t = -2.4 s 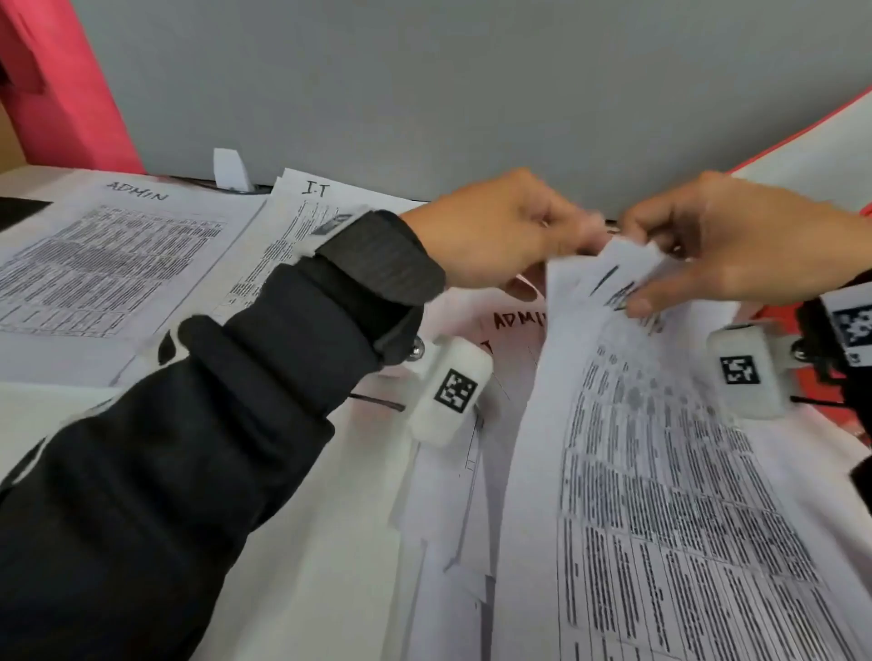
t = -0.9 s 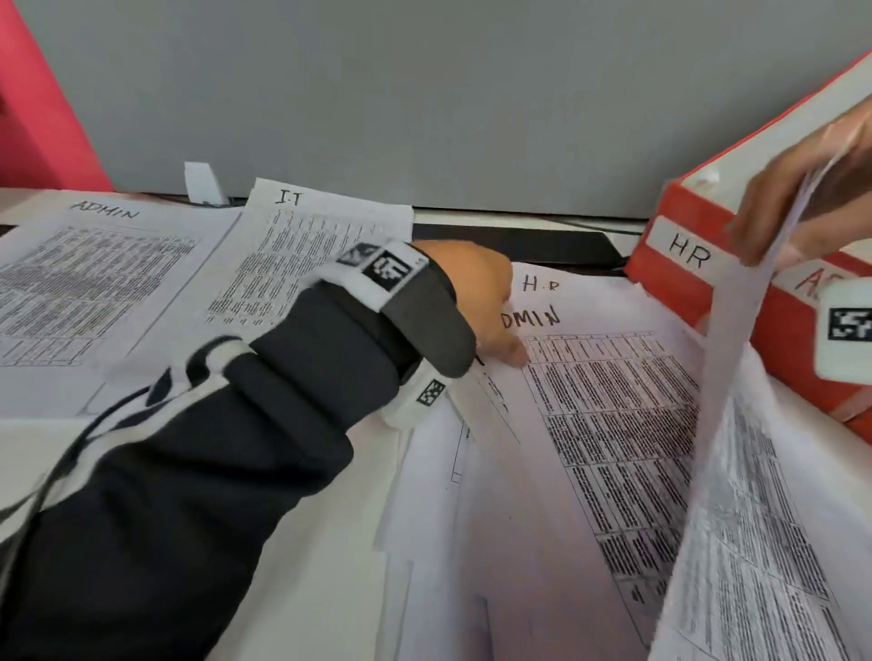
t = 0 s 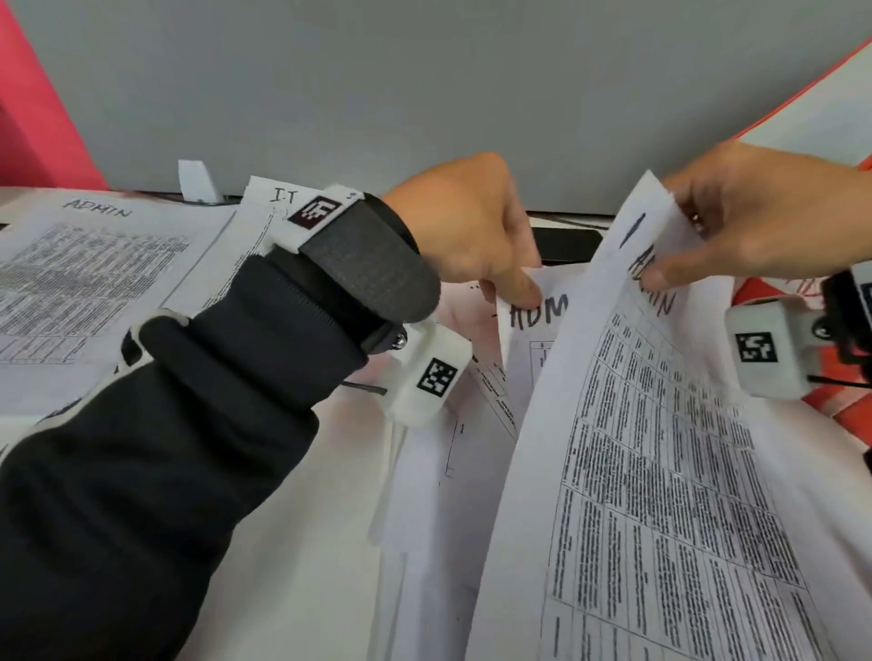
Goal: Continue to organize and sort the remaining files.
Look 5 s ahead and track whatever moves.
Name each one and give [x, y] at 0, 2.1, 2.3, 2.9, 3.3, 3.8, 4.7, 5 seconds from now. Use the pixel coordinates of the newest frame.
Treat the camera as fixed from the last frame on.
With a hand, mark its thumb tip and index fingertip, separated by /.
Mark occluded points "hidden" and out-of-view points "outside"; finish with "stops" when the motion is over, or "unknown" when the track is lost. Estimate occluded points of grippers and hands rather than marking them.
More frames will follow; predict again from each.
bunch of printed sheets marked ADMIN: [661, 491] [633, 279] [666, 109] [734, 103] [751, 112] outside outside outside
left hand: [537, 298]/[523, 279] [572, 214]/[543, 210] [539, 85]/[532, 74] [557, 161]/[531, 125] [537, 217]/[475, 229] [50, 169]/outside outside outside

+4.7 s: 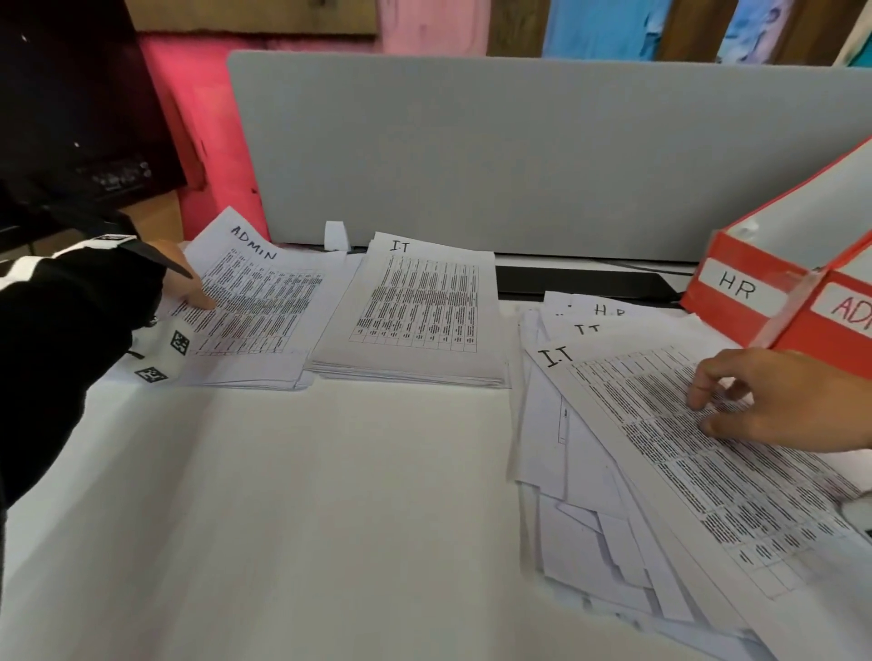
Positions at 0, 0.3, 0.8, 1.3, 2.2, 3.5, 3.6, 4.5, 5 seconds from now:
bunch of printed sheets marked ADMIN: [248, 303] [255, 310] [302, 293] stops
bunch of printed sheets marked IT: [708, 457] [708, 457] [709, 458] [812, 488] [782, 502] [747, 457] [735, 453] [789, 481] [836, 495]
left hand: [207, 306]/[190, 283] [224, 316]/[190, 299] [343, 278]/[319, 261] [587, 357]/[550, 325] [574, 313]/[570, 313] [582, 316]/[572, 300] [588, 296]/[596, 301] [600, 326]/[601, 321] [574, 354]/[556, 335]
right hand: [692, 435]/[692, 416] [693, 438]/[689, 415] [593, 387]/[568, 343] [703, 358]/[700, 334] [656, 364]/[652, 342] [630, 328]/[613, 310] [626, 327]/[608, 312] [666, 341]/[651, 321] [747, 340]/[734, 322]

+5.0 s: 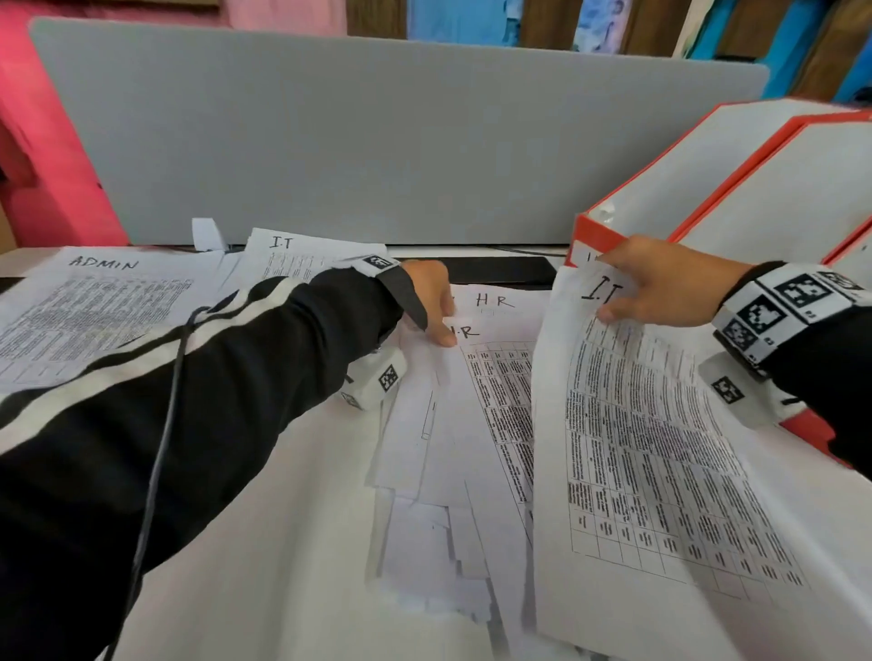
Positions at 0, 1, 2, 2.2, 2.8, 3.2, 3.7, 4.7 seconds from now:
bunch of printed sheets marked IT: [661, 457] [579, 134] [554, 186] [451, 139] [284, 283] [295, 304] [304, 309] [292, 267]
bunch of printed sheets marked HR: [507, 429] [507, 429] [507, 429] [507, 429] [507, 429] [507, 429] [507, 429] [656, 444]
left hand: [454, 344]/[439, 326] [515, 108]/[489, 95] [489, 215]/[463, 242] [393, 157]/[374, 169] [253, 283]/[219, 279] [261, 306]/[232, 295] [286, 262]/[227, 244] [501, 278]/[477, 297]
right hand: [599, 317]/[583, 302] [685, 128]/[682, 93] [604, 251]/[624, 196] [589, 298]/[598, 267] [568, 419]/[564, 385] [567, 420]/[564, 385] [557, 407]/[556, 367] [580, 295]/[588, 288]

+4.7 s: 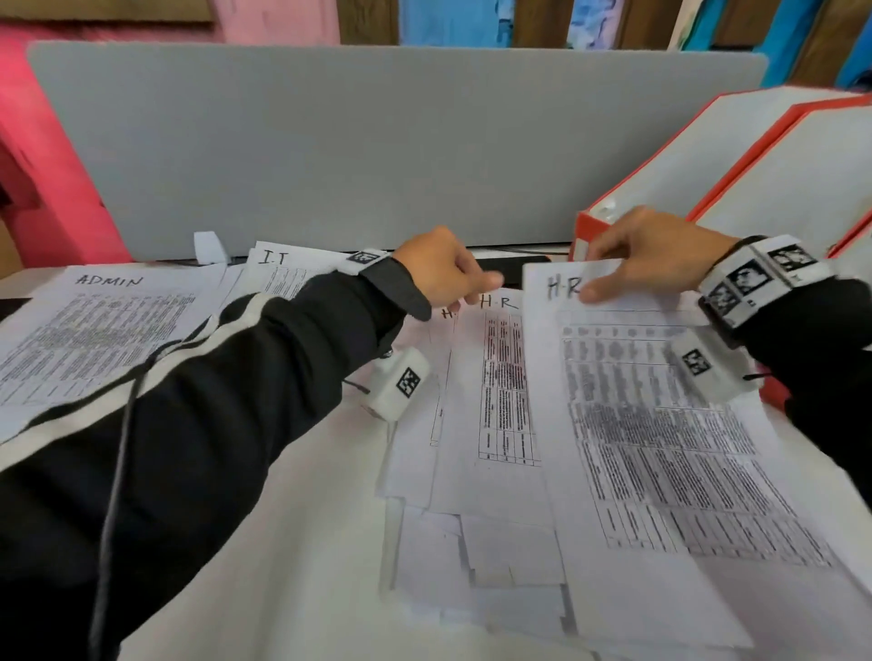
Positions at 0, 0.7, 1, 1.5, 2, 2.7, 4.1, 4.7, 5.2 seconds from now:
bunch of printed sheets marked HR: [668, 443] [679, 488] [639, 469] [630, 463] [642, 479] [675, 474] [654, 465] [652, 481] [645, 477]
left hand: [504, 281]/[481, 300] [485, 403]/[504, 366] [477, 325]/[458, 317] [469, 320]/[457, 300] [519, 281]/[514, 299] [470, 321]/[458, 316] [524, 268]/[517, 290] [474, 300]/[456, 301] [480, 288]/[475, 290]
right hand: [584, 295]/[592, 287] [581, 340]/[598, 335] [545, 329]/[559, 324] [529, 331]/[543, 328] [552, 325]/[555, 311] [569, 328]/[568, 318] [605, 313]/[600, 294] [602, 331]/[576, 309] [590, 328]/[570, 313]

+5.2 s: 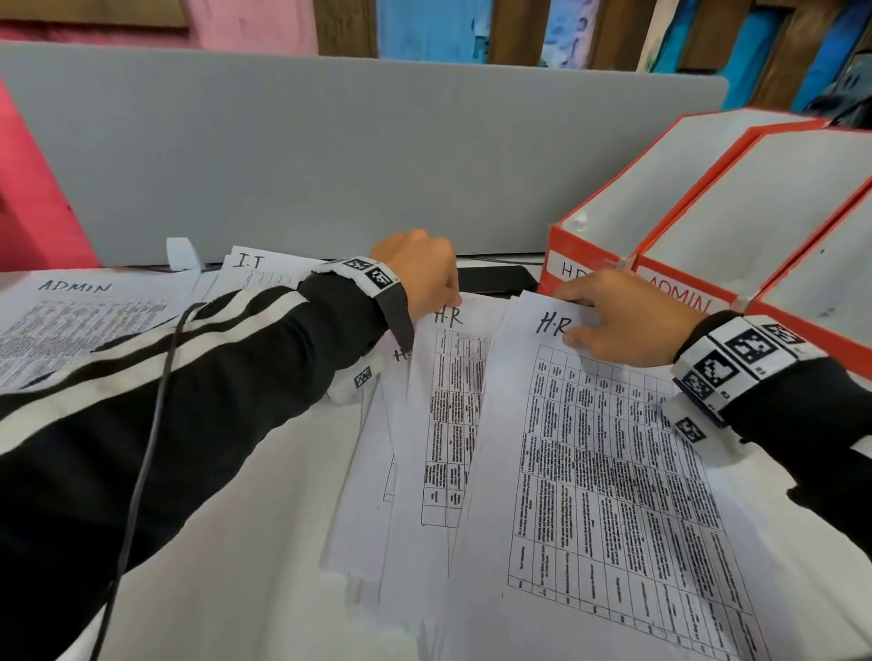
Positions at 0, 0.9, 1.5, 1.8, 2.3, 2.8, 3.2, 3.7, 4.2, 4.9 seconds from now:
bunch of printed sheets marked HR: [613, 484] [633, 489] [617, 492] [622, 492] [620, 486] [636, 491] [629, 485] [611, 468] [571, 231] [535, 253]
left hand: [455, 297]/[451, 299] [426, 368]/[406, 351] [449, 337]/[426, 318] [451, 321]/[434, 304] [492, 272]/[492, 303] [440, 361]/[428, 329] [438, 319]/[411, 323] [536, 263]/[514, 278] [409, 191]/[410, 168] [422, 208]/[407, 191]
right hand: [561, 338]/[542, 322] [616, 332]/[590, 305] [582, 337]/[565, 323] [581, 334]/[565, 321] [575, 322]/[585, 314] [611, 335]/[593, 314] [609, 327]/[590, 302] [591, 303]/[587, 285] [725, 136]/[739, 104] [669, 241]/[681, 209]

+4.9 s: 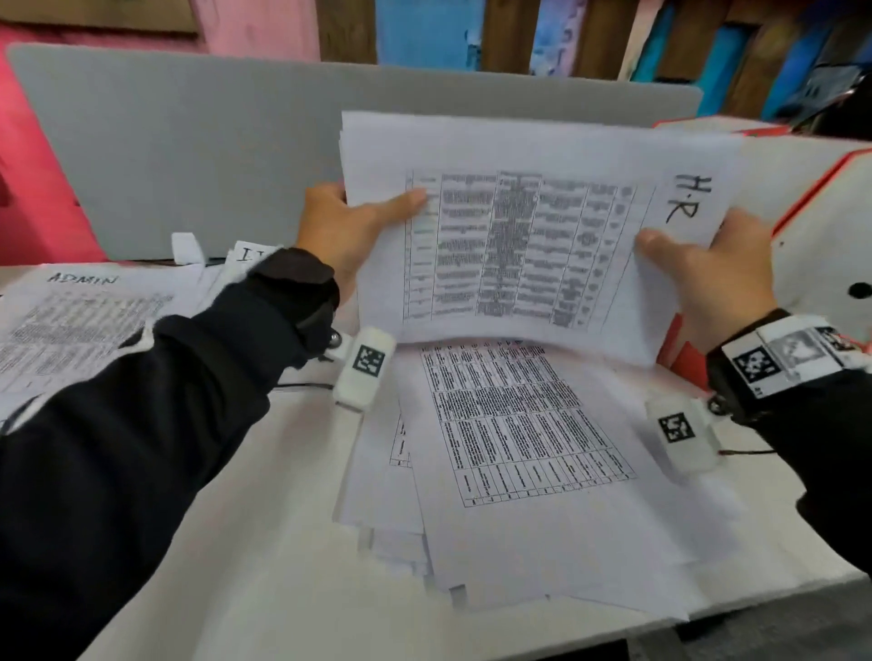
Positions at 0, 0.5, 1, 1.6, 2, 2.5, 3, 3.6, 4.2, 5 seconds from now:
bunch of printed sheets marked HR: [525, 243] [515, 248] [511, 275] [355, 211] [161, 258] [147, 254] [123, 242] outside outside outside
left hand: [423, 200]/[408, 186] [421, 239]/[406, 215] [416, 283]/[407, 253] [261, 271]/[255, 235] [122, 214]/[81, 153] [37, 229]/[59, 141] [89, 261]/[109, 278] outside outside outside
right hand: [643, 231]/[654, 203] [634, 245]/[641, 210] [610, 290]/[609, 242] [511, 254]/[506, 235] [350, 230]/[336, 212] [215, 259]/[233, 238] [180, 256]/[172, 252] [318, 317]/[338, 303] [359, 350]/[379, 333] [463, 340]/[476, 327]

